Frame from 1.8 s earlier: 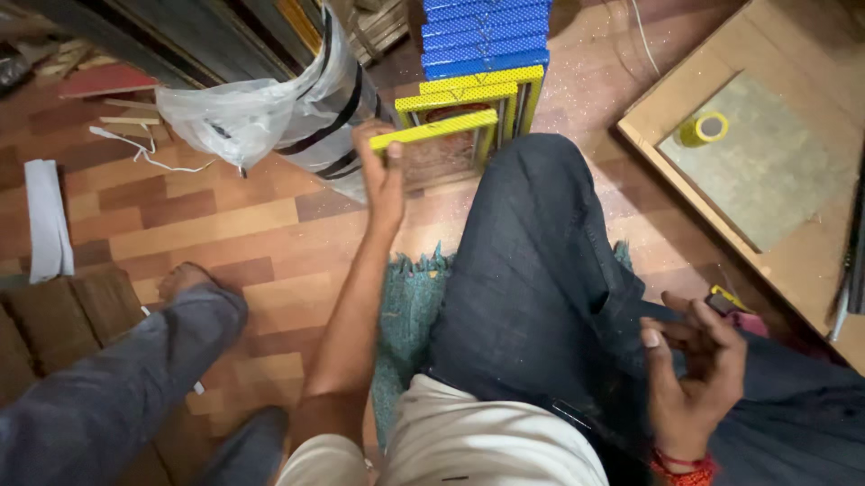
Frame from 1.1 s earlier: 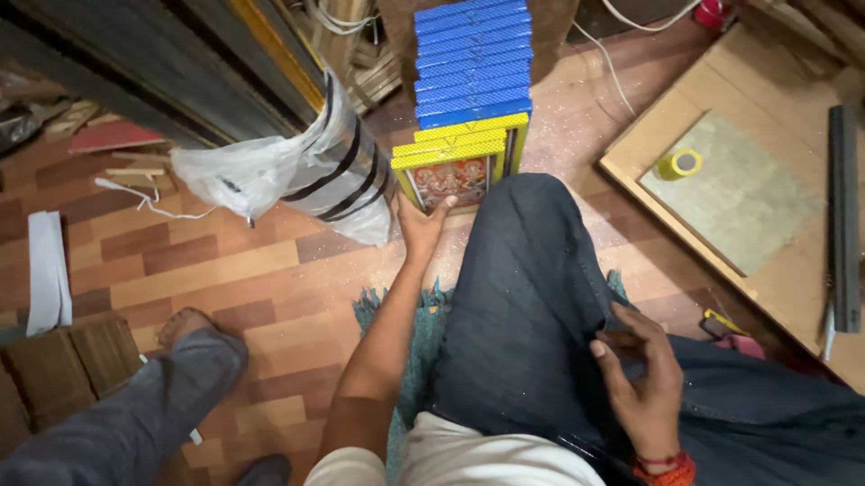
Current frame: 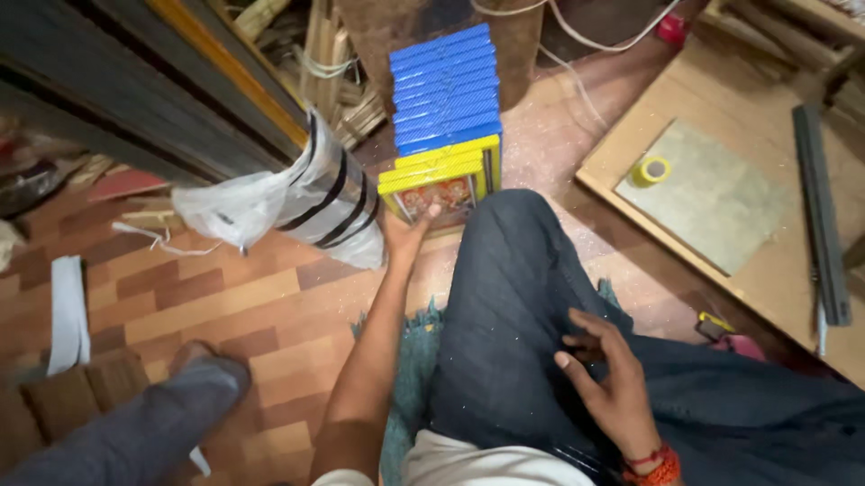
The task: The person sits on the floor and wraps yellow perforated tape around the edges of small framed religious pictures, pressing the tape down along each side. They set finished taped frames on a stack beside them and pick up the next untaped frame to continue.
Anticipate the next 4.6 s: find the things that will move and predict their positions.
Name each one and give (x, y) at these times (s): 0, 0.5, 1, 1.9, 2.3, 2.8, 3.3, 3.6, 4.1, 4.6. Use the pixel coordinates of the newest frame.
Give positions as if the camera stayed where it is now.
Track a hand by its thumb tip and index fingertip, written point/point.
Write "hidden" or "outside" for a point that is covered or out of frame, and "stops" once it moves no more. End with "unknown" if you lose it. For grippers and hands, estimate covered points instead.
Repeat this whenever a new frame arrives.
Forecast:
yellow dotted tape roll: (651, 171) (651, 171) (641, 171) (569, 138) (568, 141) (566, 144) (570, 156) (570, 156) (563, 155) (552, 143)
wooden framed picture with red border: outside outside outside outside (696, 215) (699, 216) stops
left hand: (443, 197)/(412, 173) (532, 202)/(505, 166) (645, 189)/(638, 172) (590, 134)/(586, 113) (610, 136)/(615, 100) (616, 231)/(618, 192) (595, 155)/(590, 149) (604, 159)/(600, 153) (592, 161)/(601, 147) (607, 160)/(616, 145)
right hand: (560, 357)/(573, 316) (784, 372)/(814, 345) outside outside (771, 278)/(759, 259) outside outside outside outside unknown

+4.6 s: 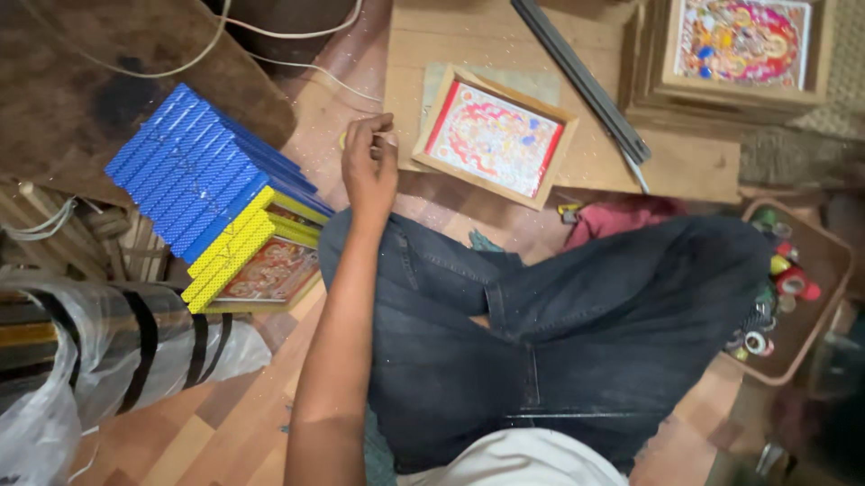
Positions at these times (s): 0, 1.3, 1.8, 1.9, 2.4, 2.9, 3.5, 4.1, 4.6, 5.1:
yellow dotted tape roll: (343, 140) (343, 140) (343, 140) (343, 140) (343, 140) (350, 144) (407, 154) (532, 227) (542, 251) (544, 244)
left hand: (393, 137)/(391, 120) (425, 180)/(422, 156) (434, 180)/(428, 152) (434, 179)/(429, 151) (438, 178)/(431, 139) (364, 126)/(351, 108) (416, 160)/(395, 133) (518, 231)/(515, 225) (394, 149)/(386, 151) (408, 143)/(403, 145)

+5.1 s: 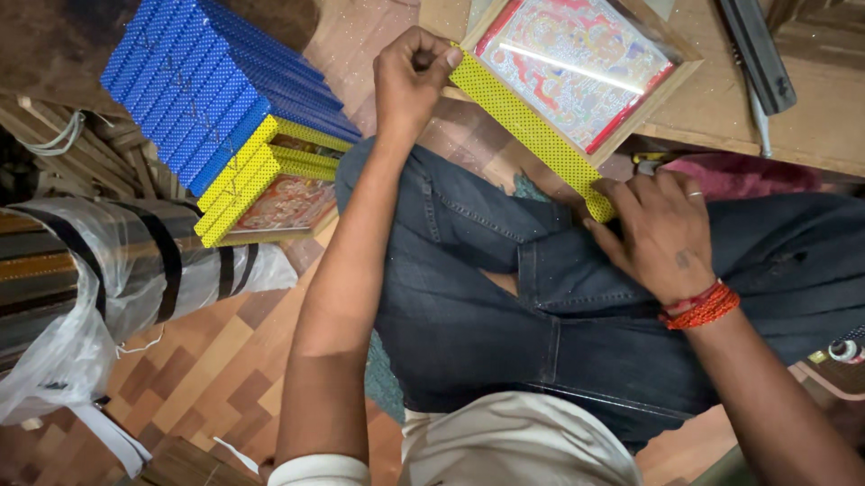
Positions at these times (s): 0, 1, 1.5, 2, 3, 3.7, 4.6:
yellow dotted tape roll: (603, 204) (604, 200) (596, 193) (591, 181) stops
wooden framed picture with red border: (574, 65) (574, 65) (574, 65) (564, 75) (570, 83) (563, 76) (562, 71)
clear glass pane: (574, 65) (574, 65) (574, 65) (564, 75) (570, 83) (563, 76) (562, 71)
left hand: (453, 52)/(447, 54) (450, 54)/(442, 56) (453, 52)/(444, 57) (454, 53)/(445, 59) (551, 119)/(514, 38) (474, 108)/(474, 70) (466, 125)/(473, 87)
right hand: (588, 222)/(600, 185) (591, 218)/(591, 172) (598, 179)/(597, 149) (602, 167)/(587, 113) (611, 181)/(585, 115) (582, 163)/(584, 120) (602, 158)/(591, 106)

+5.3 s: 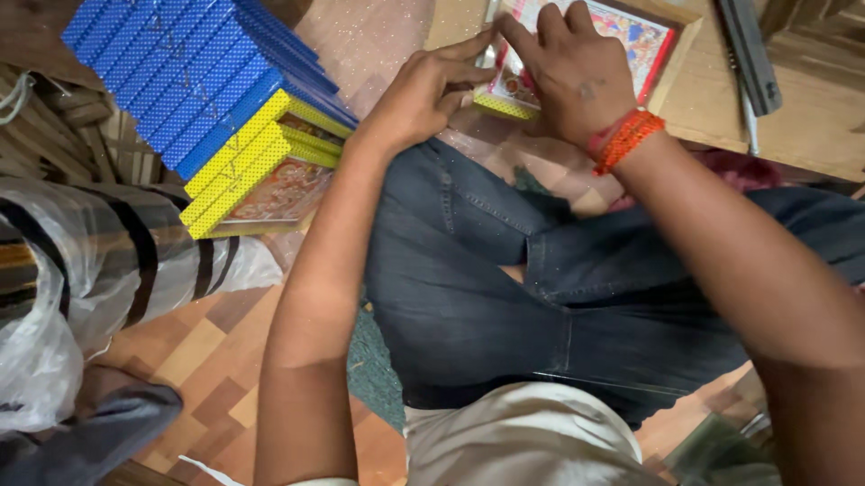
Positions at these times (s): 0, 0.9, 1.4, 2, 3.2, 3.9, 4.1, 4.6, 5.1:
yellow dotted tape roll: (618, 171) (618, 171) (775, 145) (742, 216) (565, 194) (550, 193) (549, 191) (504, 163) (528, 186)
wooden framed picture with red border: (581, 57) (578, 59) (625, 81) (656, 238) (649, 259) (619, 251) (625, 252) (596, 226) (613, 270)
clear glass pane: (581, 57) (578, 59) (625, 81) hidden hidden hidden hidden hidden hidden
left hand: (458, 102)/(492, 69) (451, 91)/(489, 64) (485, 146)/(507, 102) (653, 169)/(629, 156) (591, 215)/(526, 110) (586, 228)/(496, 103) (581, 227)/(495, 103) (542, 199)/(457, 85) (533, 217)/(488, 113)
right hand: (531, 121)/(509, 25) (553, 136)/(539, 127) (629, 137)/(648, 121) (675, 263)/(708, 243) (615, 240)/(627, 193) (673, 284)/(689, 248) (701, 297)/(718, 273) (701, 289)/(711, 262) (712, 364)/(770, 364)

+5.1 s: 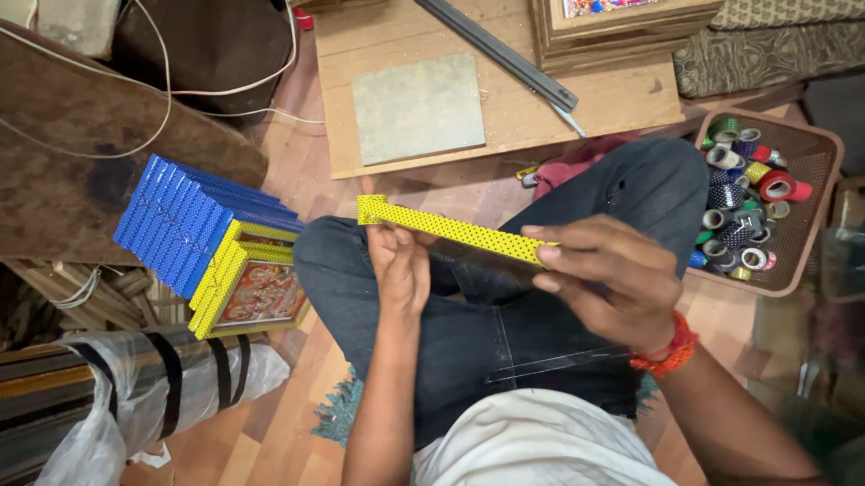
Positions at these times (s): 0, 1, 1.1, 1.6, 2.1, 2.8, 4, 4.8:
yellow dotted tape roll: (370, 209) (362, 220) (361, 221) (343, 193) (393, 127) (366, 125) (365, 148) (364, 149)
wooden framed picture with red border: (466, 246) (461, 255) (458, 250) (452, 240) (467, 213) (471, 208) (465, 213) (467, 219)
left hand: (404, 233)/(368, 184) (401, 249)/(360, 192) (399, 248)/(357, 192) (419, 234)/(364, 180) (431, 166)/(401, 110) (424, 145)/(366, 98) (421, 154)/(356, 111) (423, 163)/(362, 117)
right hand: (537, 277)/(548, 253) (552, 277)/(555, 258) (554, 268)/(553, 252) (488, 275)/(493, 207) (489, 231)/(504, 207) (503, 227)/(514, 200) (482, 196)/(462, 146) (466, 174)/(471, 173)

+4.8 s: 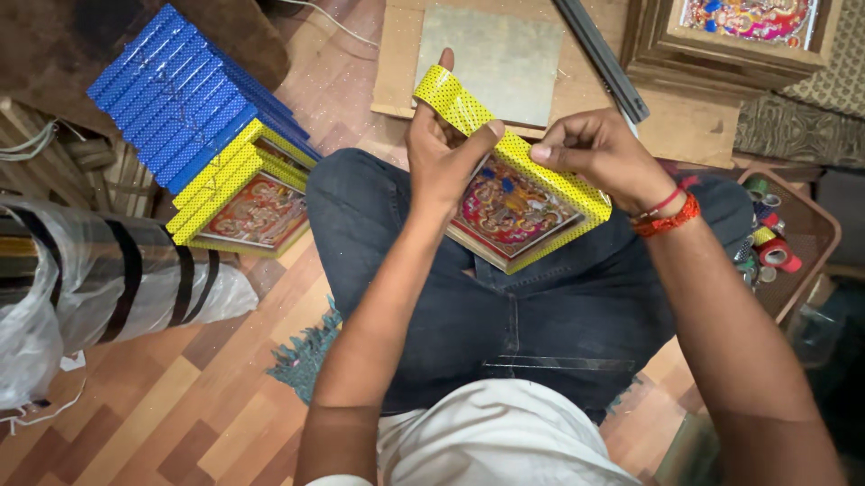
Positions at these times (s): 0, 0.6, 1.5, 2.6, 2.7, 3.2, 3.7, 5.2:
yellow dotted tape roll: (438, 89) (422, 104) (423, 145) (548, 135) (512, 116) (401, 85) (410, 101) (403, 118)
wooden framed picture with red border: (519, 200) (508, 205) (498, 213) (485, 187) (490, 186) (500, 185) (504, 193) (497, 205)
clear glass pane: (516, 204) (505, 208) (494, 217) (485, 187) (490, 186) (500, 187) (504, 195) (494, 209)
left hand: (498, 127)/(445, 52) (486, 136)/(433, 67) (461, 164)/(424, 115) (560, 202)/(536, 140) (527, 174)/(500, 137) (431, 94)/(409, 53) (448, 116)/(413, 67) (451, 147)/(410, 88)
right hand: (534, 153)/(536, 153) (533, 210)/(542, 155) (486, 190)/(479, 147) (539, 224)/(551, 206) (542, 222)/(549, 199) (551, 222)/(555, 199) (598, 187)/(586, 183) (466, 149)/(483, 160)

